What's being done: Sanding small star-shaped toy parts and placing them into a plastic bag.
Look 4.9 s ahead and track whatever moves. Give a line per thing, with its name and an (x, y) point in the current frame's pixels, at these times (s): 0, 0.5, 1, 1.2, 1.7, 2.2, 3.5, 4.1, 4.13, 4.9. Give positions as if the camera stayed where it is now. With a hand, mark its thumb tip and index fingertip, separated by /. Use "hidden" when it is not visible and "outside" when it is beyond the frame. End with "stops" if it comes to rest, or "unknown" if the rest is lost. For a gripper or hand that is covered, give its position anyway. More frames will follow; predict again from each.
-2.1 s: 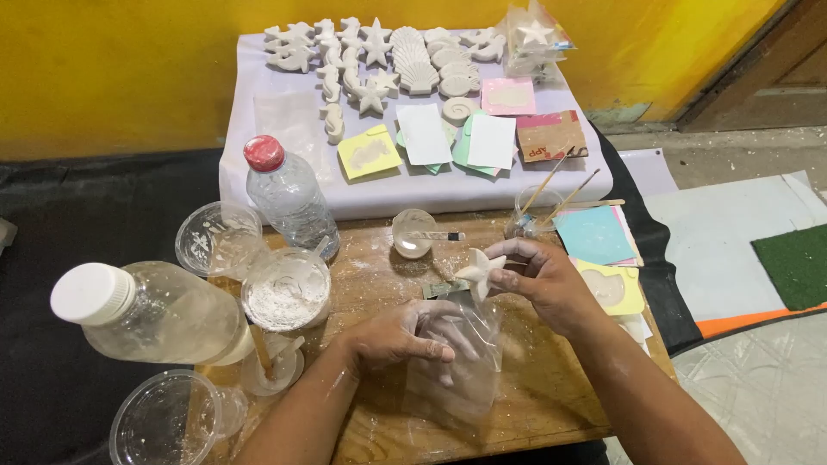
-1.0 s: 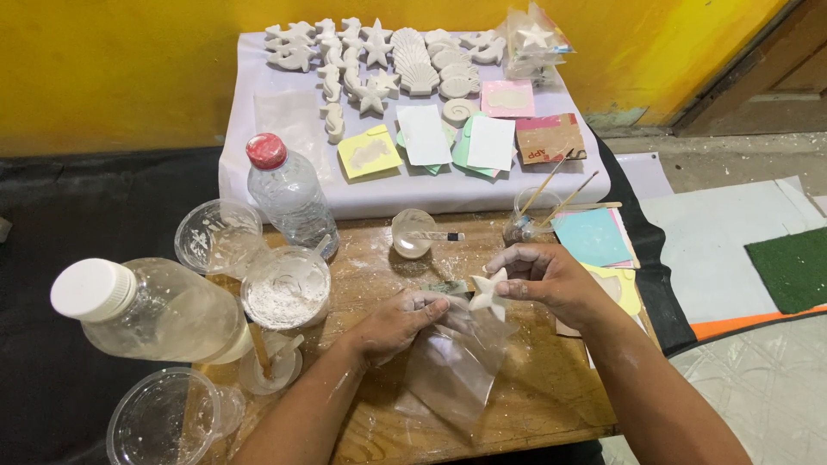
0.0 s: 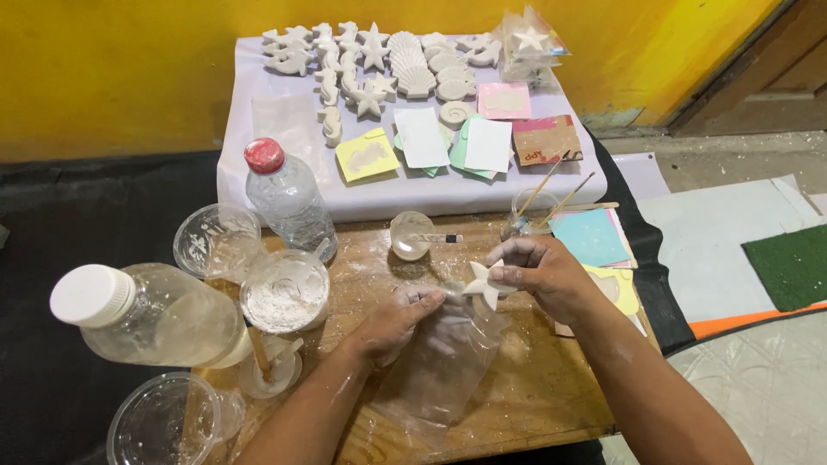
white plaster starfish: (485, 283) (484, 281) (481, 276) (479, 281) (468, 287) (461, 301) (456, 294) (464, 301) stops
clear plastic bag: (439, 364) (442, 367) (445, 364) (446, 368) (446, 375) stops
left hand: (443, 293)/(460, 306) (436, 297)/(453, 298) (445, 293)/(460, 289) (440, 299)/(459, 296) (445, 302)/(456, 306) (455, 306)/(456, 302) (448, 288)/(448, 272) (445, 291)/(446, 279) (447, 292)/(446, 278) (446, 297)/(440, 274)
right hand: (489, 274)/(488, 262) (491, 273)/(488, 263) (491, 276)/(490, 257) (490, 290)/(488, 264) (475, 292)/(474, 268) (466, 298)/(463, 279) (475, 303)/(480, 290) (473, 281)/(466, 270) stops

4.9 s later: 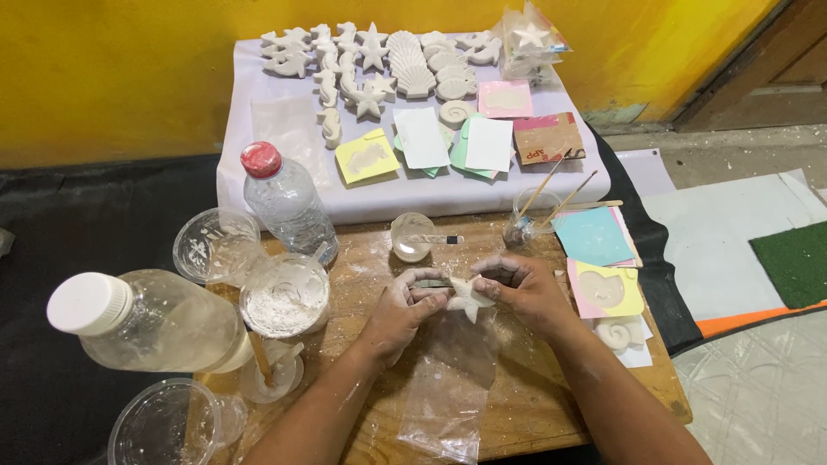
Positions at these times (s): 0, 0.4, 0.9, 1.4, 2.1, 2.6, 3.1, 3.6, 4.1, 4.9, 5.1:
white plaster starfish: (467, 297) (468, 300) (471, 307) (463, 306) (464, 303) (459, 298) (454, 301) (452, 302) (454, 294) (450, 301) (444, 303)
clear plastic bag: (448, 381) (447, 381) (439, 377) (435, 376) (448, 368) (458, 370) (478, 349) (481, 338) (481, 324) (466, 322) (463, 321)
left hand: (447, 299)/(441, 276) (447, 296)/(432, 274) (449, 293)/(433, 265) (447, 289)/(434, 267) (458, 315)/(435, 256) (460, 315)/(436, 250) (459, 335)/(449, 253) (460, 329)/(455, 258) (456, 311)/(453, 291) (457, 317)/(468, 298) (453, 315)/(469, 296)
right hand: (475, 281)/(472, 268) (476, 284)/(471, 271) (477, 300)/(478, 279) (467, 308)/(469, 280) (472, 294)/(481, 285) (472, 295)/(481, 299) (459, 298)/(476, 300) (462, 285)/(472, 286) (477, 276)/(486, 280) (443, 283)/(446, 277) (439, 296)/(444, 292)

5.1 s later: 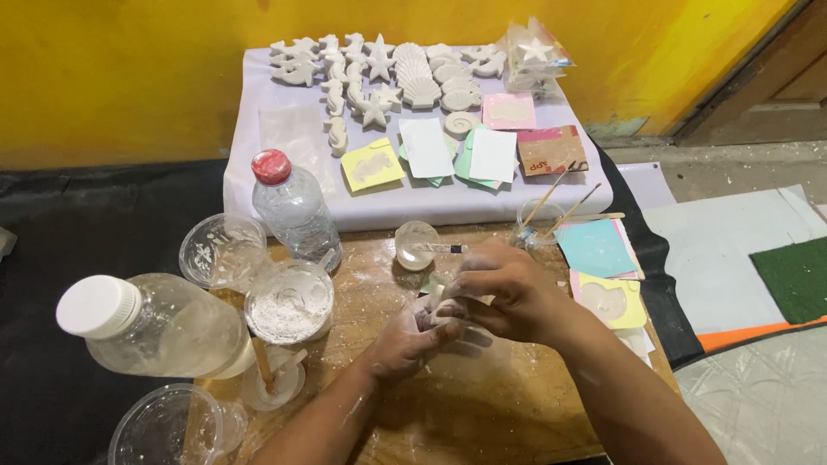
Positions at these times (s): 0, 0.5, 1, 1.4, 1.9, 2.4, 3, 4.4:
white plaster starfish: (448, 314) (451, 320) (461, 322) (465, 328) (464, 311) (443, 285) (446, 292) (447, 315)
clear plastic bag: (468, 333) (470, 333) (476, 317) (486, 300) (489, 286) (486, 261) (484, 276) (470, 298)
left hand: (458, 327)/(473, 307) (466, 352)/(489, 319) (471, 356)/(490, 343) (470, 362)/(485, 349) (466, 345)/(483, 325) (435, 290)/(439, 299) (402, 280)/(441, 270) (470, 339)/(465, 310)
right hand: (445, 308)/(449, 303) (448, 312)/(459, 305) (467, 284)/(468, 277) (492, 270)/(495, 261) (510, 223)/(510, 221) (503, 271)/(512, 251) (508, 269)/(500, 278) (465, 311)/(457, 301)

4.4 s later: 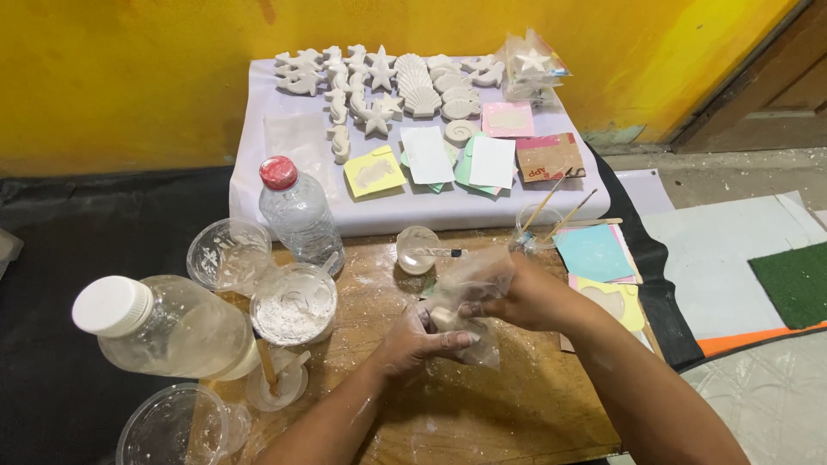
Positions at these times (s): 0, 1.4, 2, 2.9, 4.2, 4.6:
white plaster starfish: (447, 316) (433, 294) (440, 296) (429, 295) (419, 292) (418, 293)
clear plastic bag: (470, 300) (478, 267) (472, 274) (479, 263) (470, 264) (470, 262)
left hand: (470, 340)/(465, 312) (445, 294)/(442, 294) (396, 282)/(430, 267) (420, 291)/(427, 290) (415, 285)/(421, 281) (414, 283)/(424, 279)
right hand: (465, 312)/(458, 303) (505, 279)/(501, 273) (505, 229)/(504, 256) (537, 195)/(542, 203) (534, 263)/(528, 242) (530, 262)/(532, 245)

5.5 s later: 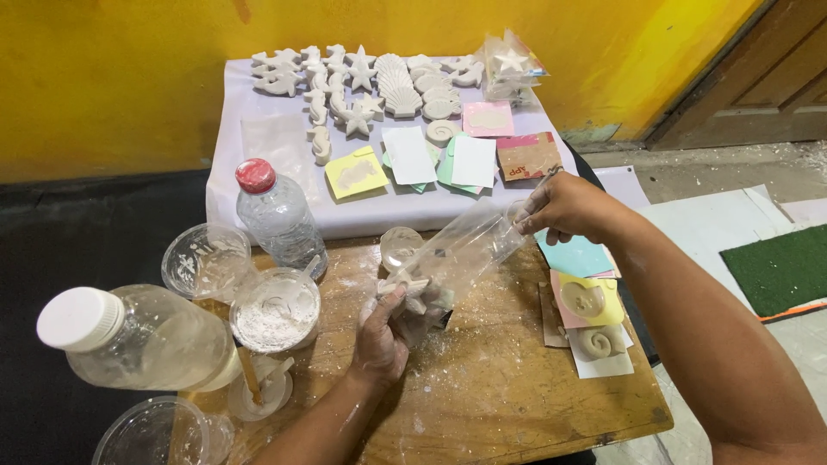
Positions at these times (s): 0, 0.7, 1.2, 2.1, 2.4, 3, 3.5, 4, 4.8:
clear plastic bag: (456, 258) (457, 259) (460, 261) (462, 270) (460, 270) (455, 273) (447, 275) (456, 262) (456, 249)
small blue and white paint tube: hidden (532, 203) (522, 215) (498, 252) (489, 264) (465, 285) (443, 293) (457, 293) hidden
left hand: (399, 288)/(406, 274) (404, 289)/(413, 274) (398, 290)/(413, 270) (402, 292)/(412, 268) (406, 291)/(403, 272) (407, 281)/(408, 276) (392, 295)/(397, 275) (421, 304)/(409, 276) (418, 304)/(413, 282)
right hand: (524, 231)/(522, 220) (559, 208)/(552, 201) (544, 220)/(540, 206) (519, 249)/(530, 238) (504, 265)/(505, 248) (489, 277)/(487, 265) (466, 280)/(480, 283) (487, 251)/(494, 259) (456, 298)/(480, 201)

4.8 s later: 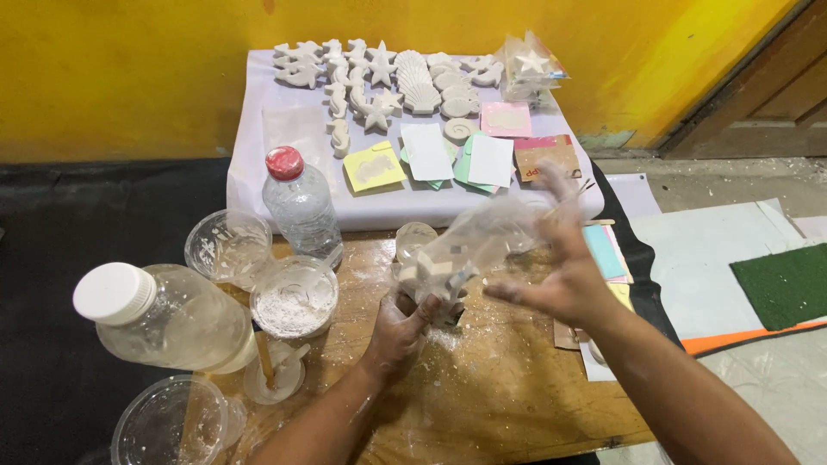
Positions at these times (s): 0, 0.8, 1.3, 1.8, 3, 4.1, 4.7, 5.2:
white plaster starfish: (428, 276) (435, 280) (440, 280) (441, 286) (442, 286) (438, 289) (442, 289) (445, 291)
clear plastic bag: (476, 245) (483, 271) (485, 275) (482, 269) (490, 279) (482, 283) (484, 284) (493, 276)
small blue and white paint tube: hidden (463, 298) (458, 305) (468, 307) (471, 309) (463, 313) (461, 322) (470, 322)
left hand: (436, 298)/(430, 277) (441, 295)/(440, 278) (439, 292)/(445, 280) (444, 299)/(443, 292) (465, 328)/(453, 295) (457, 322)/(452, 290) (461, 318)/(452, 300) (456, 321)/(447, 308)
right hand: (480, 293)/(506, 198) (486, 301)/(462, 270) (490, 299)/(472, 271) (483, 312)/(473, 284) (500, 306)/(490, 282) (497, 301)/(485, 285) (487, 300)/(476, 285) (507, 306)/(493, 298)

